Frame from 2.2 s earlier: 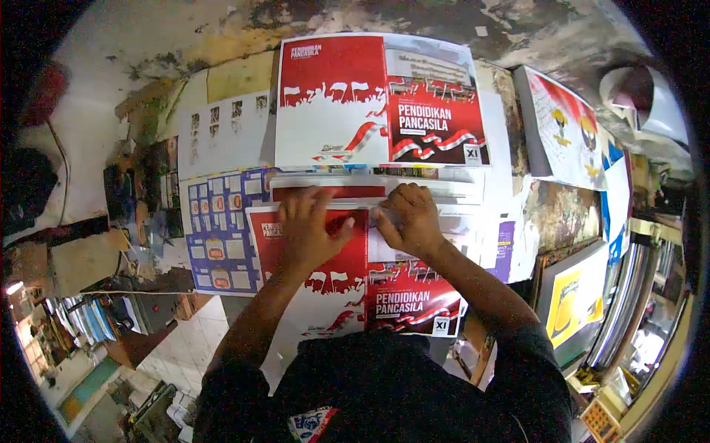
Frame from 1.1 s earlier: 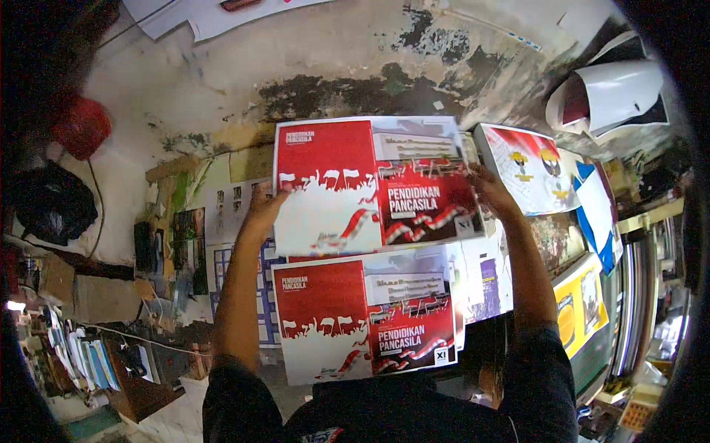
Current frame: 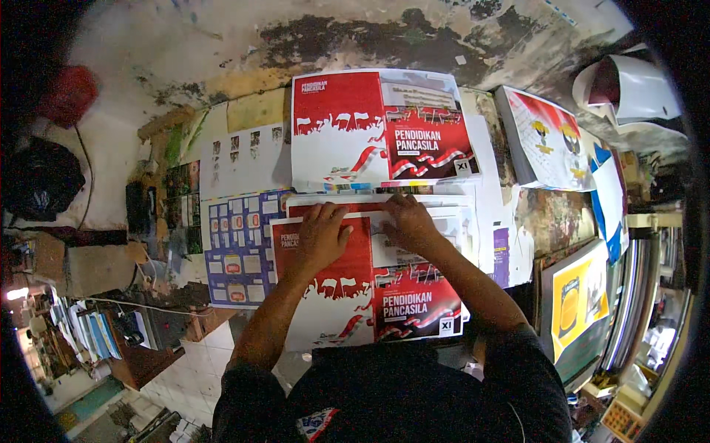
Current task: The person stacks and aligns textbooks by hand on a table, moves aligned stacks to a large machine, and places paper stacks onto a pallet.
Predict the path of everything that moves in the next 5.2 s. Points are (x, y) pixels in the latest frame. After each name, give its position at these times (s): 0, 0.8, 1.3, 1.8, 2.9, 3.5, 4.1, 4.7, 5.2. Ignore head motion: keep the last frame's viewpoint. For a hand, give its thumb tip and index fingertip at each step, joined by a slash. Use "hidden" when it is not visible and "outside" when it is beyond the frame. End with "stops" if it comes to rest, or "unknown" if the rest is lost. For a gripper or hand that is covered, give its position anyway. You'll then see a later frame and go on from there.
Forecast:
bunch of red and white textbook covers: (372, 279) (372, 279) (371, 277) (370, 274) (380, 285) (406, 242) (383, 126) stops
left hand: (351, 229)/(345, 207) (349, 222)/(348, 212) (351, 226)/(350, 213) (355, 231)/(351, 219) (278, 256)/(272, 244) (299, 276)/(287, 254) (299, 195)/(289, 160) (340, 222)/(331, 193) (345, 218)/(342, 213)
right hand: (387, 228)/(385, 206) (384, 225)/(381, 212) (381, 234)/(380, 218) (387, 229)/(382, 218) (463, 245)/(457, 229) (502, 220)/(499, 215) (462, 194)/(466, 148) (405, 210)/(406, 181) (381, 210)/(378, 199)

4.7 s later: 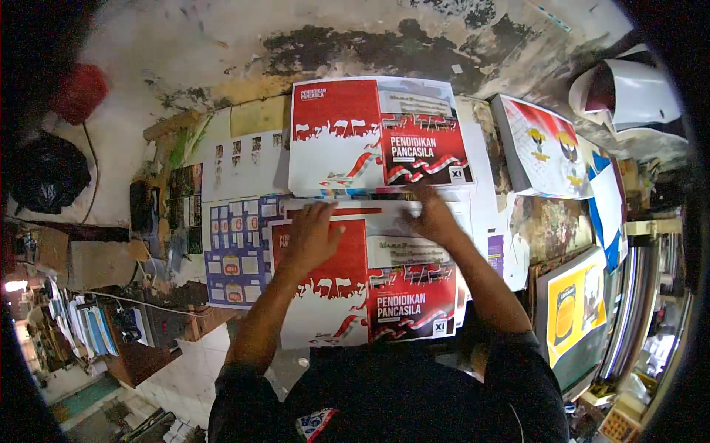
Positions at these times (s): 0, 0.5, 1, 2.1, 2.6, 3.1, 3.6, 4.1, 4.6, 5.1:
bunch of red and white textbook covers: (367, 280) (368, 278) (365, 281) (380, 268) (390, 141) (390, 136) (385, 132) stops
left hand: (338, 226)/(330, 197) (344, 223)/(341, 217) (342, 229)/(342, 221) (277, 303)/(271, 301) (322, 206)/(303, 166) (320, 205)/(306, 166) (312, 195)/(298, 155) (291, 314)/(272, 301) (305, 300)/(283, 282) (407, 277)/(401, 250)
right hand: (401, 216)/(404, 188) (379, 216)/(376, 205) (375, 230)/(373, 223) (475, 206)/(472, 198) outside (471, 195)/(480, 150) (457, 188)/(466, 143) (459, 318)/(466, 307) (448, 321)/(459, 314) (457, 319)/(464, 309)

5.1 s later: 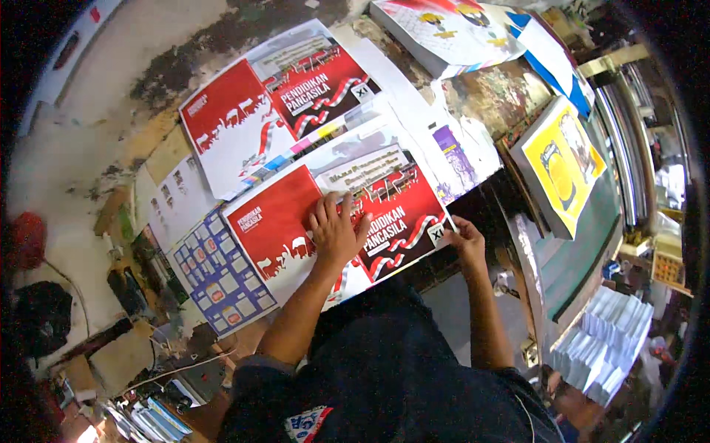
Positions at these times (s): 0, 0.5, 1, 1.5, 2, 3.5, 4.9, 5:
bunch of red and white textbook covers: (332, 216) (332, 216) (332, 216) (343, 224) (337, 230) (337, 241) (337, 236) (337, 242)
left hand: (369, 216)/(349, 194) (370, 218)/(352, 197) (372, 221)/(353, 199) (284, 289)/(261, 287) (273, 295)/(275, 304) (267, 210)/(259, 194) (290, 204)/(287, 190) (293, 208)/(287, 196)
right hand: (447, 231)/(450, 218) (411, 216)/(440, 195) (428, 216)/(457, 200) (455, 231)/(455, 218) (391, 167)/(388, 152) (324, 178)/(312, 163) (321, 190)/(317, 179) (321, 194)/(317, 184)

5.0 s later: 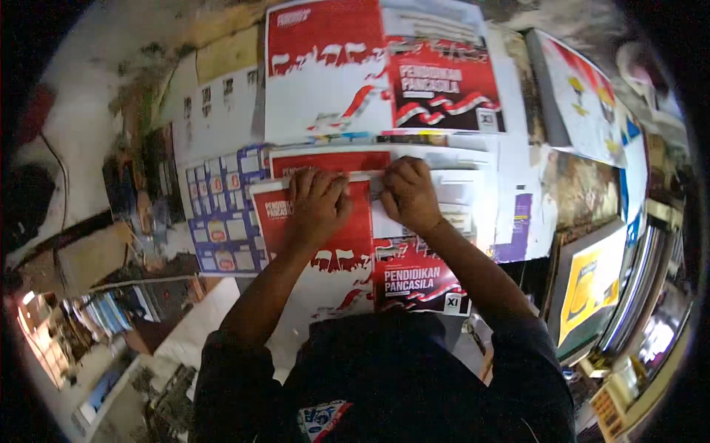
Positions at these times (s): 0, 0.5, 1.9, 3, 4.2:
bunch of red and white textbook covers: (372, 248) (377, 247) (386, 229) (391, 47) (391, 47)
bunch of red and white textbook covers: hidden hidden (395, 311) (395, 311) (373, 245)
left hand: (344, 191)/(344, 176) (356, 197)/(351, 179) (271, 226)/(261, 206) (280, 183)/(262, 170) (359, 179)/(355, 159)
right hand: (383, 194)/(384, 181) (387, 194)/(389, 181) (503, 210)/(497, 202) (430, 174)/(432, 142) (399, 171)/(384, 160)

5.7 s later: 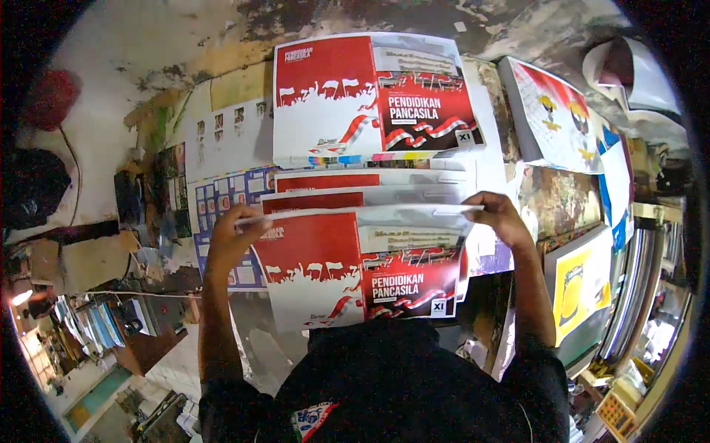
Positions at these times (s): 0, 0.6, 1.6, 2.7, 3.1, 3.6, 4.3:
bunch of red and white textbook covers: (362, 264) (377, 180) (375, 90) (375, 90) (375, 90) (375, 90) hidden
bunch of red and white textbook covers: hidden (365, 296) (365, 296) (363, 254) (363, 252) (366, 260) (389, 108)
left hand: (266, 223)/(260, 216) (260, 200)/(253, 179) (285, 187)/(250, 156) (342, 199)/(342, 190) (354, 209)/(345, 195) (271, 238)/(250, 231) (283, 185)/(279, 174)
right hand: (467, 215)/(464, 209) (500, 184)/(490, 181) (453, 150)/(485, 112) (373, 199)/(369, 190) (372, 208)/(369, 198) (383, 204)/(379, 192) (421, 40)/(429, 11)

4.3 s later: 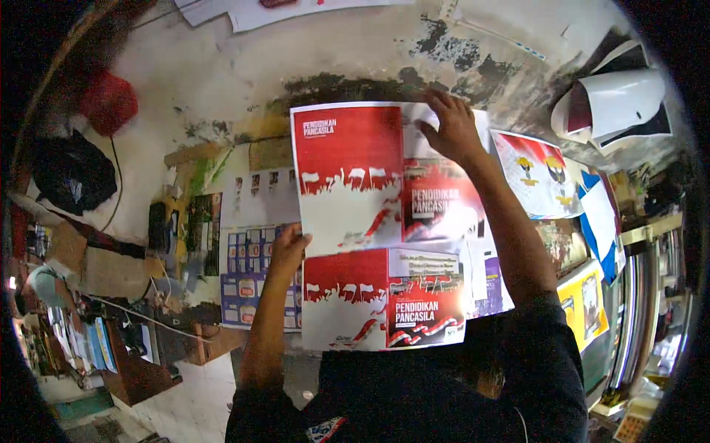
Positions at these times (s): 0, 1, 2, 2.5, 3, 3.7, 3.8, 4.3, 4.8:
bunch of red and white textbook covers: (399, 179) (385, 169) stops
bunch of red and white textbook covers: (387, 296) (387, 296) (387, 296) (387, 296) (404, 290) (399, 275) (397, 274) (411, 270) (393, 270)
left hand: (311, 239)/(306, 231) (290, 272)/(266, 250) (408, 298)/(410, 276) (402, 297)/(406, 279) (457, 321)/(472, 322) (404, 336)/(416, 333) (407, 339)/(415, 335) (428, 342)/(440, 335) (435, 303)/(442, 287)
right hand: (422, 128)/(427, 104) (454, 253)/(467, 233) (463, 339)/(466, 329) (433, 319)/(466, 315) (475, 348)/(458, 337) (434, 316)/(465, 308) (419, 310)/(458, 302) (440, 316)/(467, 317) (488, 332)/(476, 329)

